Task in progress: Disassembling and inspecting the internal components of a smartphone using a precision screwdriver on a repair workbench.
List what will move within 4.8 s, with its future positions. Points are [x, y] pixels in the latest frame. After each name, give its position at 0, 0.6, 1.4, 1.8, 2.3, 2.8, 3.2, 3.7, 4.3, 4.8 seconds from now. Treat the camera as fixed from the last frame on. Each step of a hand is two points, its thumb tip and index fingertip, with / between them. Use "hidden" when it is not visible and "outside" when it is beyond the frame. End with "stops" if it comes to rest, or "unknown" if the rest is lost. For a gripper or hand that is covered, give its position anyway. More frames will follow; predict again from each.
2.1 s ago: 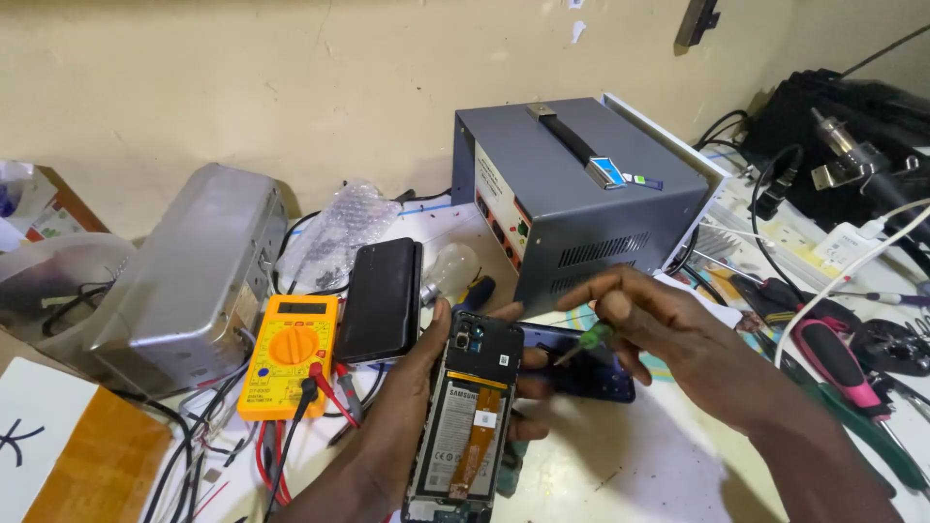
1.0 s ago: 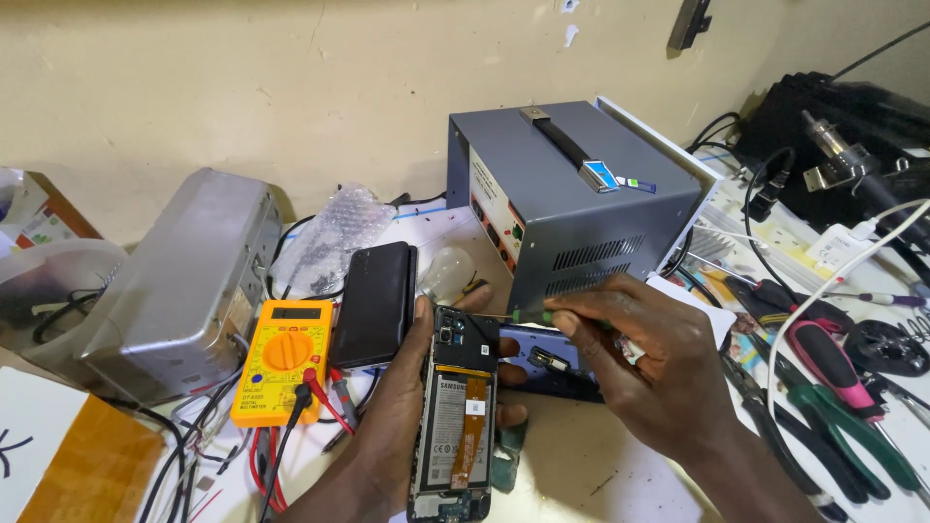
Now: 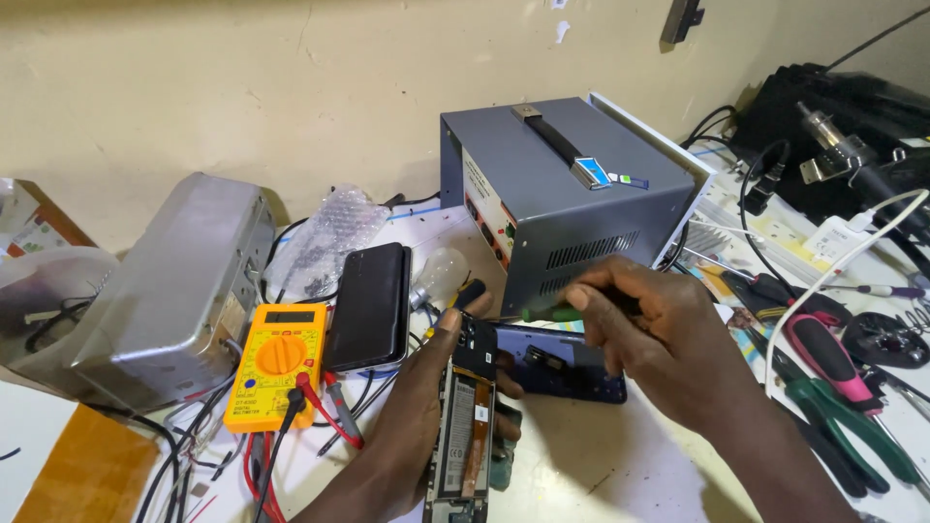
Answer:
opened Samsung smartphone: [464, 424] [466, 426] [453, 412] [450, 397] [452, 402] [461, 412] stops
green precision screwdriver: [561, 312] [573, 305] [600, 300] [588, 311] [598, 281] [572, 315] [562, 316] [570, 310] [572, 303] [579, 303]
black plastic motherboard cover: [475, 347] [477, 347] [456, 332] [444, 320] [453, 326] [477, 338] [479, 341] stops
left hand: [444, 310]/[485, 293] [450, 311]/[489, 293] [412, 300]/[501, 342] [397, 297]/[493, 308] [409, 299]/[506, 323] [434, 305]/[523, 317] [445, 308]/[507, 291] [459, 312]/[510, 289] stops
right hand: [577, 302]/[570, 313] [572, 310]/[572, 297] [592, 314]/[597, 292] [581, 323]/[585, 306] [606, 280]/[601, 273] [558, 320]/[563, 301] [548, 324]/[552, 303] [550, 329]/[555, 284] [565, 329]/[571, 293] [574, 324]/[582, 295]

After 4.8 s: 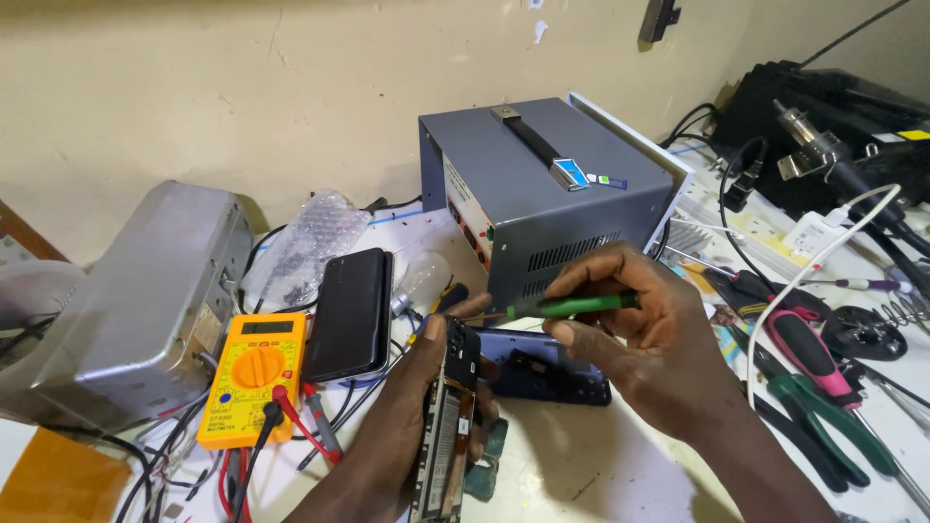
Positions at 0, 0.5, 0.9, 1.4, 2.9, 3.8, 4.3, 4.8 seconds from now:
opened Samsung smartphone: [446, 424] [439, 424] [421, 407] [432, 408] [445, 421] [430, 415] stops
green precision screwdriver: [558, 307] [567, 303] [579, 310] [608, 301] [602, 290] [569, 324] [549, 340] [552, 339]
black plastic motherboard cover: [462, 352] [458, 349] [419, 322] [429, 329] [457, 348] [429, 337] stops
left hand: [437, 316]/[487, 297] [427, 316]/[479, 299] [363, 299]/[470, 300] [383, 304]/[472, 315] [409, 314]/[516, 353] [379, 312]/[470, 324] stops
right hand: [553, 328]/[560, 299] [564, 315]/[574, 298] [569, 320]/[581, 308] [585, 304]/[599, 304] [533, 334]/[589, 332] [565, 322]/[571, 317] [544, 338]/[554, 339] [543, 340]/[551, 337]

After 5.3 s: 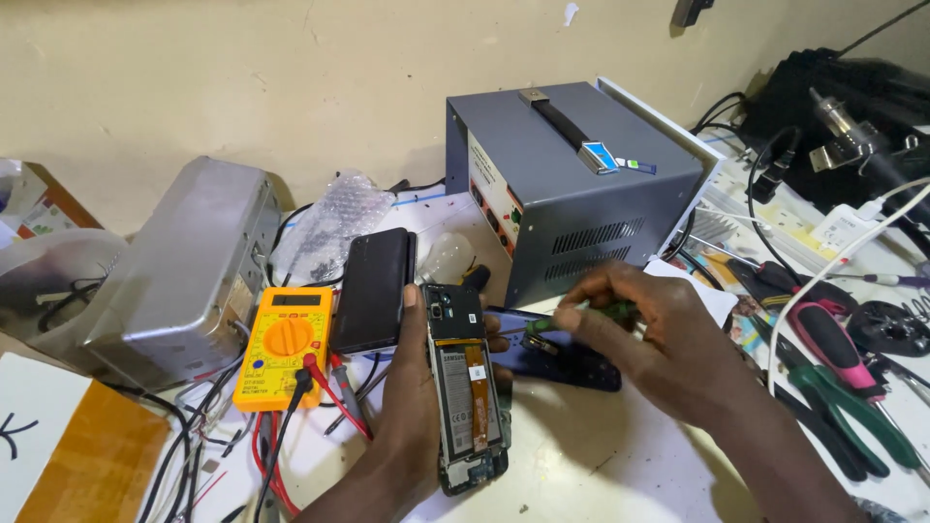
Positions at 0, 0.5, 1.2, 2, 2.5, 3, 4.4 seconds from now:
opened Samsung smartphone: [465, 388] [473, 383] [469, 383] [461, 380] [457, 377] [462, 379] [443, 403]
green precision screwdriver: [574, 318] [586, 307] [577, 312] [592, 304] [596, 303] [637, 284] [637, 269]
black plastic motherboard cover: [455, 312] [474, 305] [465, 306] [455, 303] [452, 303] [454, 305] [420, 329]
left hand: [402, 291]/[495, 308] [444, 298]/[512, 328] [431, 301]/[504, 326] [416, 296]/[496, 319] [411, 289]/[495, 297] [414, 287]/[511, 312] [374, 321]/[466, 328]
right hand: [563, 319]/[562, 317] [584, 312]/[583, 296] [561, 336]/[568, 298] [586, 320]/[590, 304] [589, 319]/[596, 299] [620, 295]/[627, 279] [518, 344]/[524, 347]

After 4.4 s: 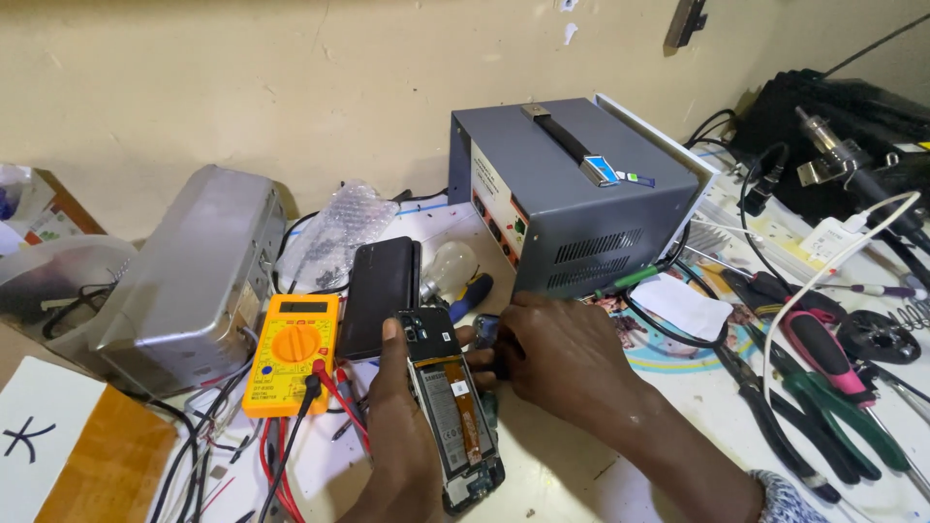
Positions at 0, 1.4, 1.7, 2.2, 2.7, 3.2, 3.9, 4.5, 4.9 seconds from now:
opened Samsung smartphone: [450, 407] [480, 390] [503, 395] [486, 392] [478, 397] [483, 401] [484, 399] [488, 401] [496, 409]
black plastic motherboard cover: [429, 334] [468, 313] [496, 318] [464, 322] [455, 328] [461, 332] [461, 330] [466, 332] [473, 335]
thin metal pry blade: hidden hidden hidden [518, 319] [549, 307] [518, 323] [518, 324] [516, 338] [521, 336]
left hand: [384, 326]/[473, 334] [418, 304]/[516, 310] [525, 366]/[511, 326] [501, 358]/[439, 291] [494, 360]/[436, 302] [504, 362]/[440, 308] [504, 361]/[441, 300] [509, 364]/[449, 308] [518, 369]/[460, 307]
right hand: [522, 349]/[528, 352] [560, 321]/[532, 309] [574, 337]/[540, 321] [536, 312]/[561, 315] [547, 304]/[576, 308] [522, 327]/[552, 332] [524, 326]/[551, 333] [524, 327]/[557, 341] [529, 333]/[564, 342]

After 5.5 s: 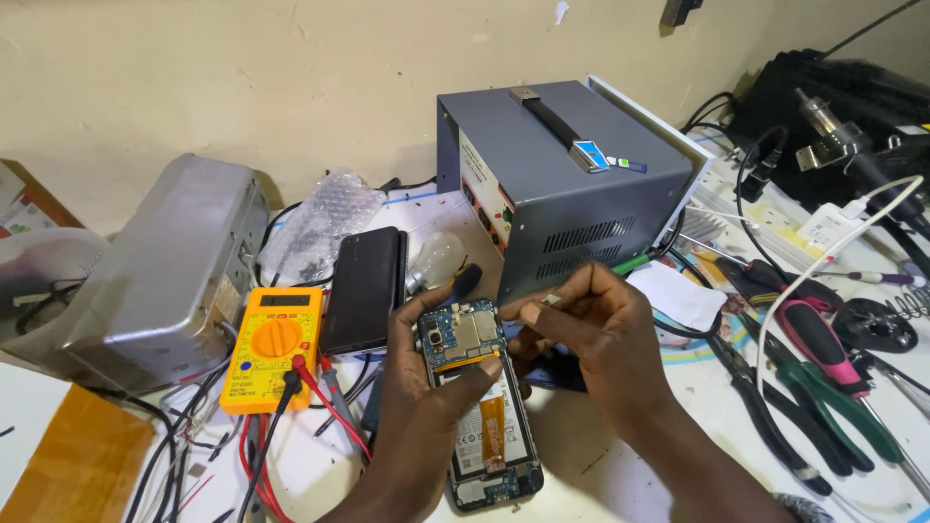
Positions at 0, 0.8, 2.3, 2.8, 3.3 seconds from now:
opened Samsung smartphone: [480, 405] [486, 410] [491, 410] [495, 405] [495, 389]
left hand: [497, 365]/[448, 293] [498, 369]/[452, 299] [500, 368]/[458, 297] [502, 370]/[463, 295] [507, 360]/[462, 266]

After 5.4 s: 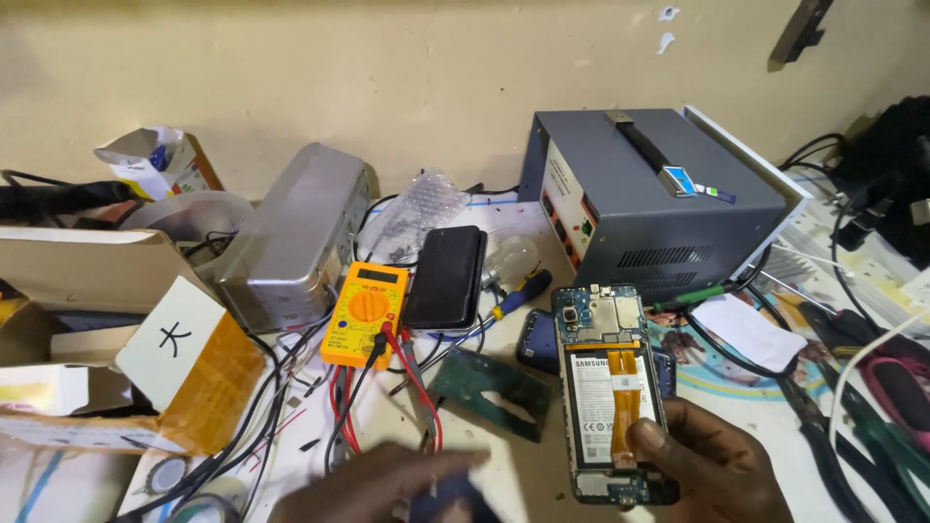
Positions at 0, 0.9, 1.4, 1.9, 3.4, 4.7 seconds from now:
opened Samsung smartphone: [613, 395] [535, 344] [573, 393] [572, 394] [575, 397] [572, 416]
black plastic motherboard cover: [448, 501] [472, 402] [483, 353] stops
thin metal pry blade: hidden hidden hidden [622, 340] [601, 298] [582, 326]
left hand: [458, 509]/[484, 452] [534, 313]/[546, 293] [569, 337]/[587, 340] [564, 338]/[589, 331] [588, 360]/[587, 334] [563, 385]/[566, 373]
right hand: [638, 421]/[630, 425] [645, 338]/[625, 332] [682, 332]/[671, 326] [629, 353]/[653, 348] [614, 312]/[631, 300] [609, 324]/[573, 331]

